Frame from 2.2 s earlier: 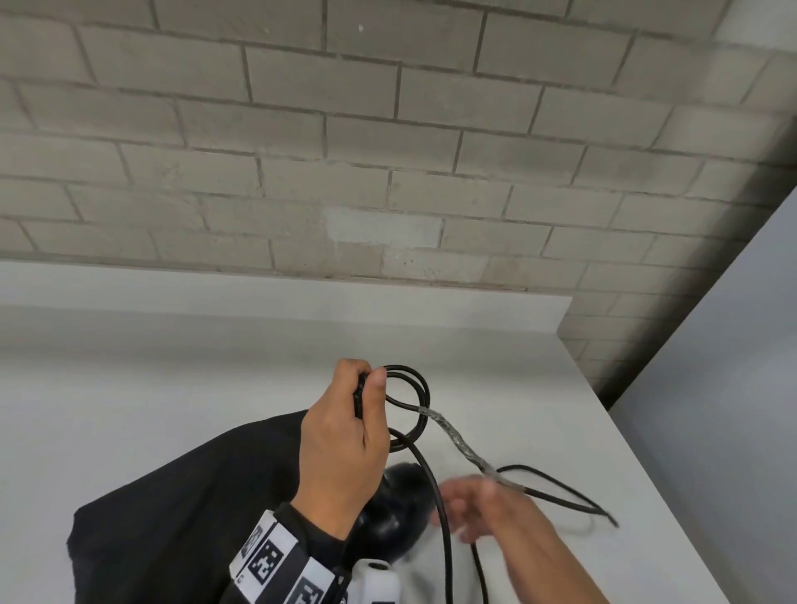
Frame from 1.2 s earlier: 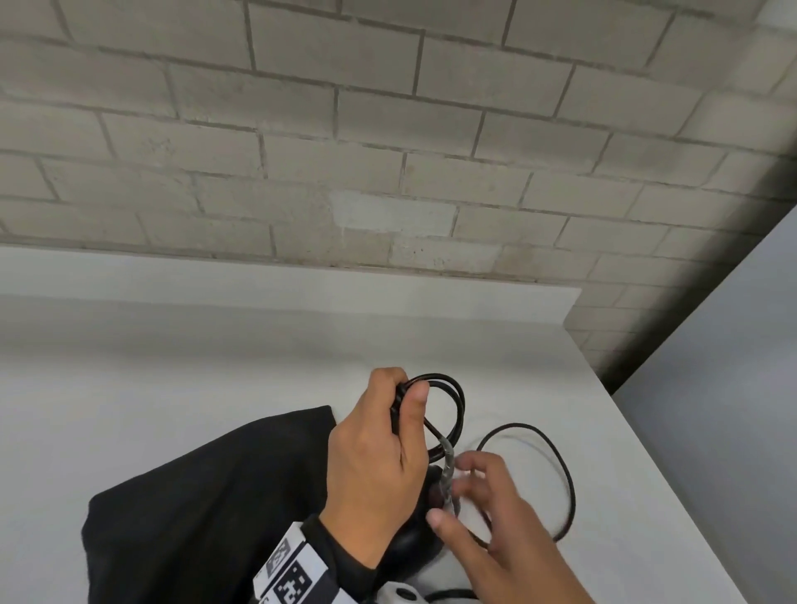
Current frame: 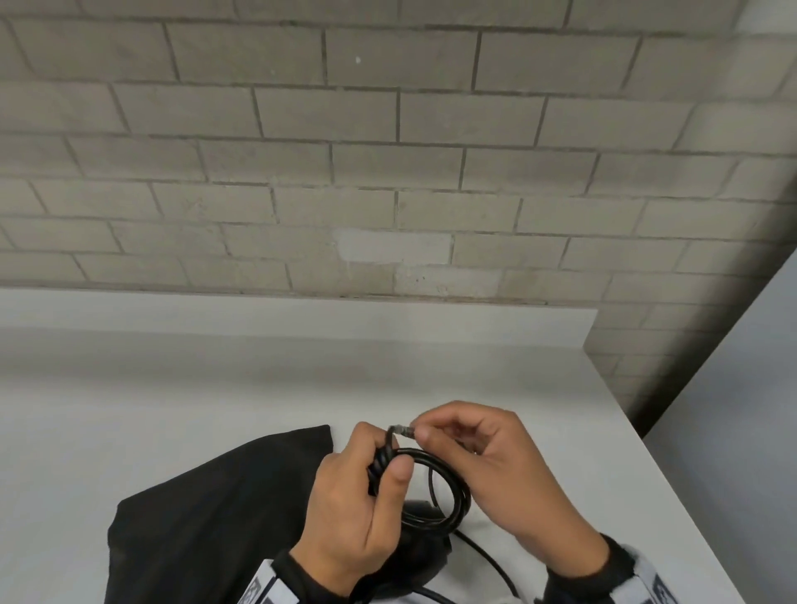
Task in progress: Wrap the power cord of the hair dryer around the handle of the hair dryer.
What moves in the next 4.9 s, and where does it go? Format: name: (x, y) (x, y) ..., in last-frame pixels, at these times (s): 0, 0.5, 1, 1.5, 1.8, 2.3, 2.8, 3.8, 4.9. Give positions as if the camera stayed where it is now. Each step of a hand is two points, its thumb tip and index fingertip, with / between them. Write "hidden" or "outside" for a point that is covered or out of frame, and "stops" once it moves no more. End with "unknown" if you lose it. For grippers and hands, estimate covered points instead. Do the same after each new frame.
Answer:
black hair dryer: (411, 548) (397, 549) (384, 553) (388, 560) (383, 572) (381, 559) (377, 558) (385, 542) (376, 549)
black power cord with plug: (423, 483) (423, 467) (406, 451) (402, 452) (410, 465) (422, 458) (415, 458) (418, 442) (411, 452)
left hand: (407, 458)/(404, 467) (404, 439)/(408, 435) (387, 425)/(393, 439) (385, 428)/(397, 399) (382, 424)/(390, 435) (376, 413)/(385, 427) (376, 406)/(385, 422) (373, 395)/(378, 410) (370, 400)/(375, 409)
right hand: (417, 431)/(411, 435) (417, 504)/(413, 477) (408, 471)/(411, 453) (407, 473)/(418, 505) (399, 537)/(412, 499) (485, 517)/(473, 520) (406, 590)/(410, 569) (550, 545)/(575, 499) outside

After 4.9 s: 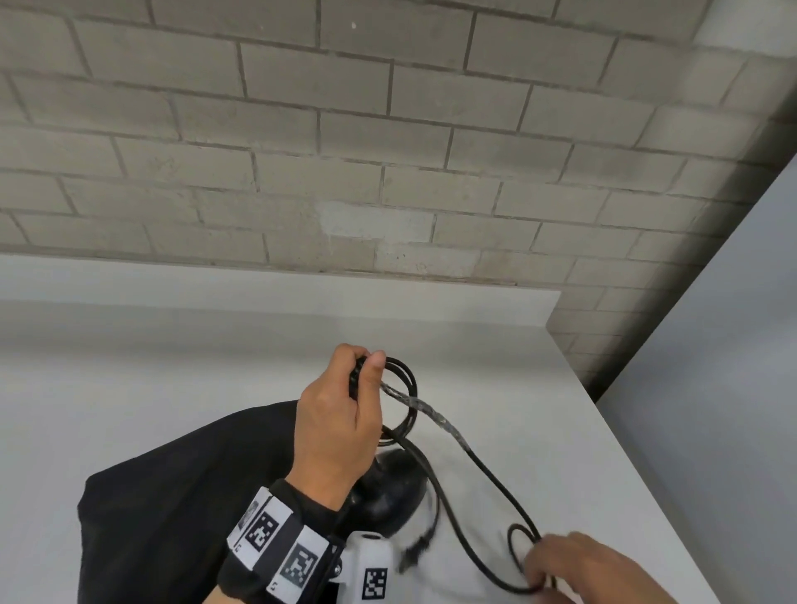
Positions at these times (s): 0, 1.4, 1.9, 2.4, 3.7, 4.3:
black hair dryer: (384, 493) (381, 490) (384, 494) (385, 496) (393, 523) (397, 522)
black power cord with plug: (411, 408) (404, 402) (406, 403) (412, 406) (421, 443) (421, 431)
left hand: (376, 358)/(377, 369) (371, 354)/(371, 366) (372, 360)/(371, 371) (378, 364)/(378, 376) (415, 406)/(400, 421) (408, 396)/(399, 392)
right hand: (529, 583)/(525, 572) (460, 579)/(463, 596) (442, 469)/(424, 491) (463, 509)/(479, 492) (410, 363)/(404, 360) (408, 447)/(401, 424)

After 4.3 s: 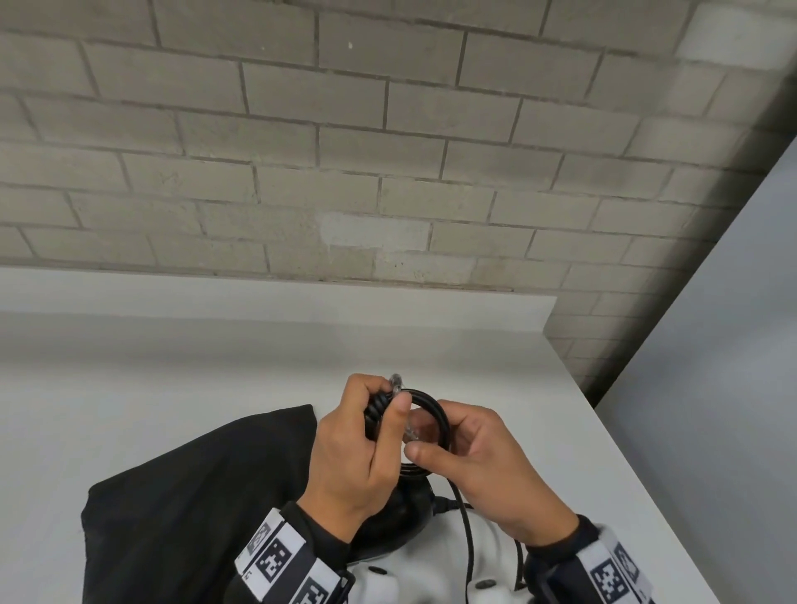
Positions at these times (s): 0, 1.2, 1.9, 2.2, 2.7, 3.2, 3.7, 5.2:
black hair dryer: (396, 518) (397, 519) (392, 516) (393, 508) (394, 509) (383, 506) (387, 499) (381, 499)
black power cord with plug: (418, 431) (423, 420) (417, 433) (412, 422) (424, 430) (416, 422) (417, 432) (396, 416)
left hand: (405, 396)/(397, 394) (412, 393)/(408, 386) (393, 385)/(391, 415) (385, 375)/(390, 361) (398, 381)/(402, 384) (392, 375)/(393, 375) (387, 371)/(391, 371) (359, 360)/(362, 365)
right hand: (407, 448)/(400, 425) (403, 441)/(391, 454) (416, 505)/(412, 474) (421, 451)/(412, 436) (475, 421)/(456, 445) (425, 487)/(430, 474) (470, 550)/(487, 543) (557, 507)/(565, 485)

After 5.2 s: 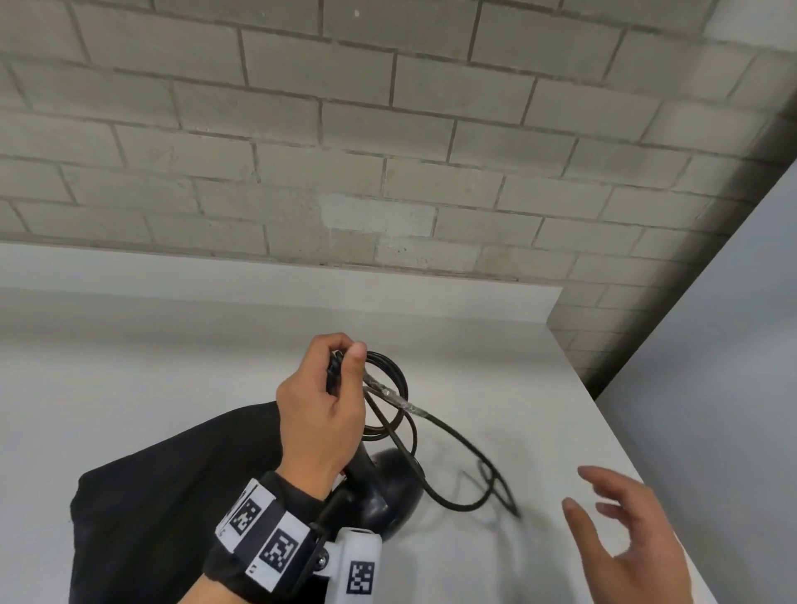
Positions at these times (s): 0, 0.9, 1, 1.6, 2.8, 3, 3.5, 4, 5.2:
black hair dryer: (379, 491) (377, 487) (379, 488) (384, 496) (393, 510) (398, 516) (394, 524) (396, 521) (391, 514)
black power cord with plug: (396, 406) (386, 399) (388, 399) (397, 406) (426, 425) (431, 441) (428, 446) (422, 426) (418, 420)
left hand: (360, 348)/(362, 353) (350, 345)/(349, 350) (352, 346)/(351, 351) (368, 358)/(366, 365) (399, 375)/(406, 380) (403, 390)/(415, 390) (419, 405)/(412, 402) (408, 398)/(403, 385) (408, 385)/(402, 375)

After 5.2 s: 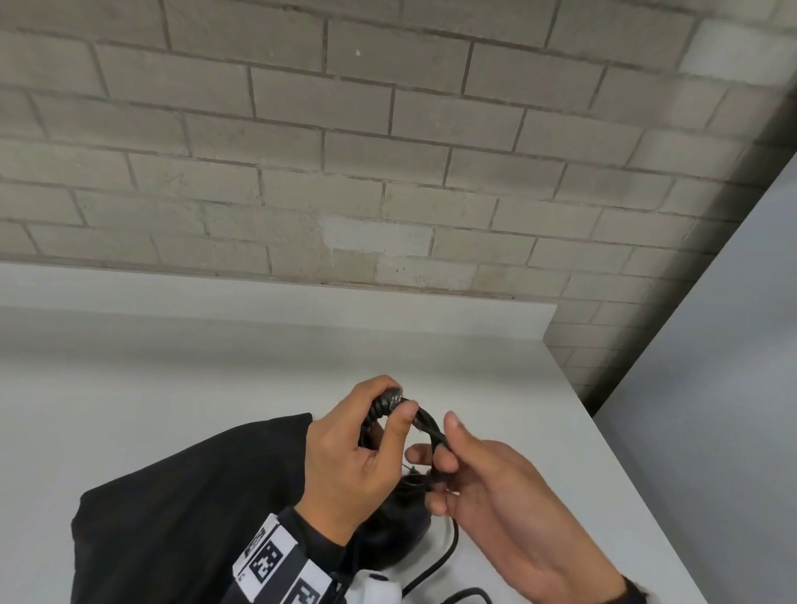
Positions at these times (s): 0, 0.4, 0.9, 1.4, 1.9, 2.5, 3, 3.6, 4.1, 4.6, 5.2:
black hair dryer: (391, 526) (390, 520) (392, 520) (389, 519) (385, 515) (379, 506) (380, 504) (384, 511) (377, 512) (379, 505) (379, 506)
black power cord with plug: (416, 433) (416, 432) (430, 442) (425, 444) (420, 445) (406, 427) (399, 423) (406, 431) (398, 423) (394, 424) (399, 430)
left hand: (406, 399)/(401, 390) (400, 396)/(395, 364) (407, 395)/(403, 380) (402, 393)/(397, 379) (395, 387)/(391, 374) (377, 371)/(377, 362) (372, 370)/(371, 361) (389, 380)/(381, 373) (385, 377)/(376, 370) (376, 372)/(370, 367) (382, 376)/(376, 370)
right hand: (438, 420)/(441, 475) (439, 457)/(422, 459) (451, 516)/(451, 511) (475, 541)/(498, 550) (521, 568)/(499, 549) (541, 501)/(514, 474) (577, 593)/(588, 601) (541, 513)/(549, 500) (403, 488)/(393, 484) outside (426, 516)/(417, 543)

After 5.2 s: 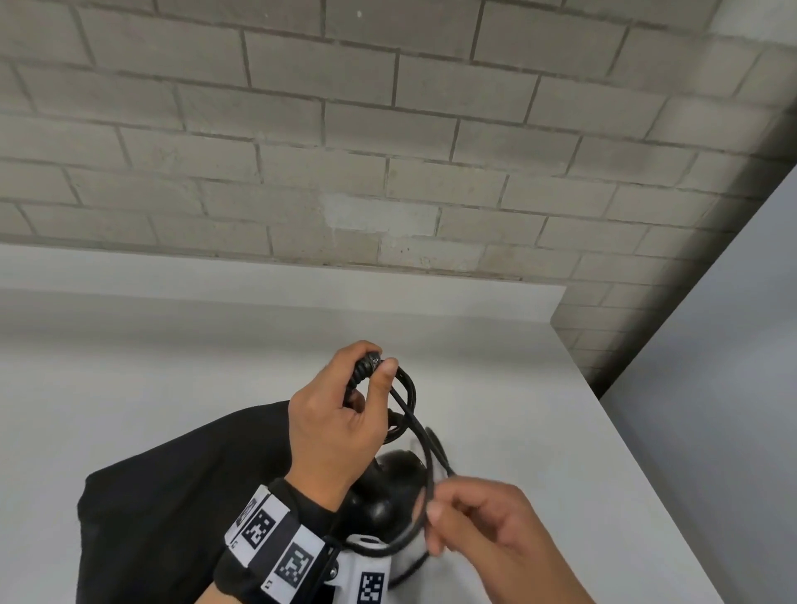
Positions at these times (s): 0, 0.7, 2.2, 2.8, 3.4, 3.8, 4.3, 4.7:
black hair dryer: (384, 493) (383, 494) (392, 522) (395, 525) (392, 522) (402, 518) stops
black power cord with plug: (403, 416) (405, 417) (426, 451) (424, 451) (419, 428) (427, 420) (416, 416) (423, 424)
left hand: (386, 361)/(379, 353) (385, 360)/(377, 352) (434, 426)/(415, 390) (415, 413)/(412, 392) (418, 399)/(418, 369) (419, 387)/(416, 371) (410, 386)/(404, 357) (410, 383)/(411, 369)
right hand: (432, 504)/(422, 531) (550, 536)/(549, 545) (433, 356)/(423, 368) (429, 427)/(417, 403) (413, 445)/(412, 442) (421, 433)/(450, 407) (416, 423)/(408, 435) (446, 409)/(441, 465)

